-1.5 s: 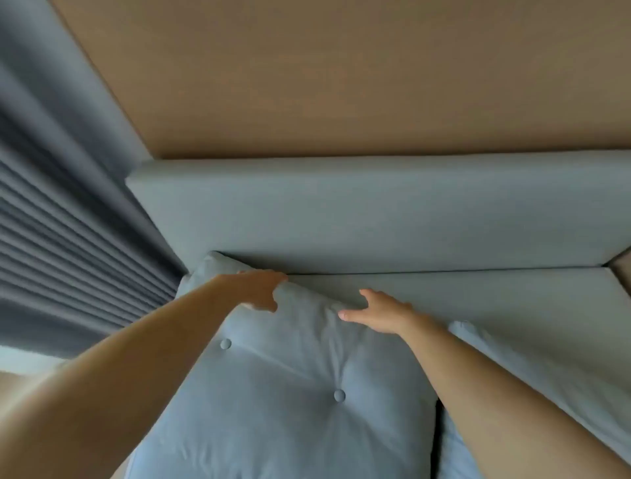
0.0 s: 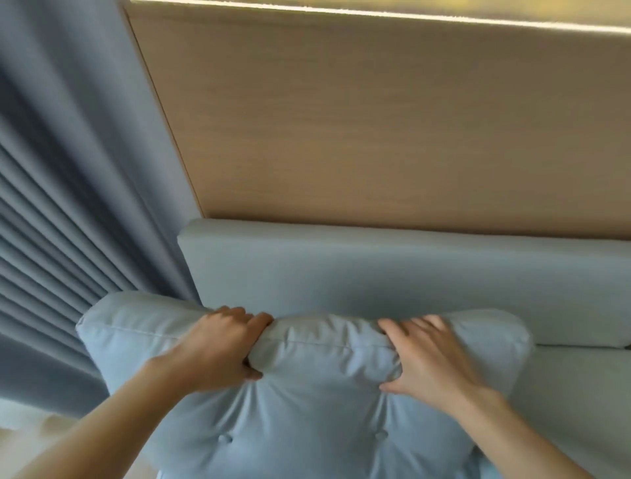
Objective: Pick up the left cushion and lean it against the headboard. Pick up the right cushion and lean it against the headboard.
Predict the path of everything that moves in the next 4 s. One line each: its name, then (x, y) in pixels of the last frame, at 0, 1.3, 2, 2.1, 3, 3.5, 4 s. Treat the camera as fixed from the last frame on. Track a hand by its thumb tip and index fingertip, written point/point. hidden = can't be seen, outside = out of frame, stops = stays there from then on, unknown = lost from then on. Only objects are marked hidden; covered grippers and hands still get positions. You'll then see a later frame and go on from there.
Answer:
gray buttoned cushion: (304, 400) (281, 315) stops
left hand: (262, 373)/(272, 321) (450, 353)/(442, 274) outside/(603, 448) outside/(600, 457) outside outside (594, 325)/(583, 293)
right hand: (386, 399)/(384, 335) (518, 372)/(535, 315) outside outside outside outside outside

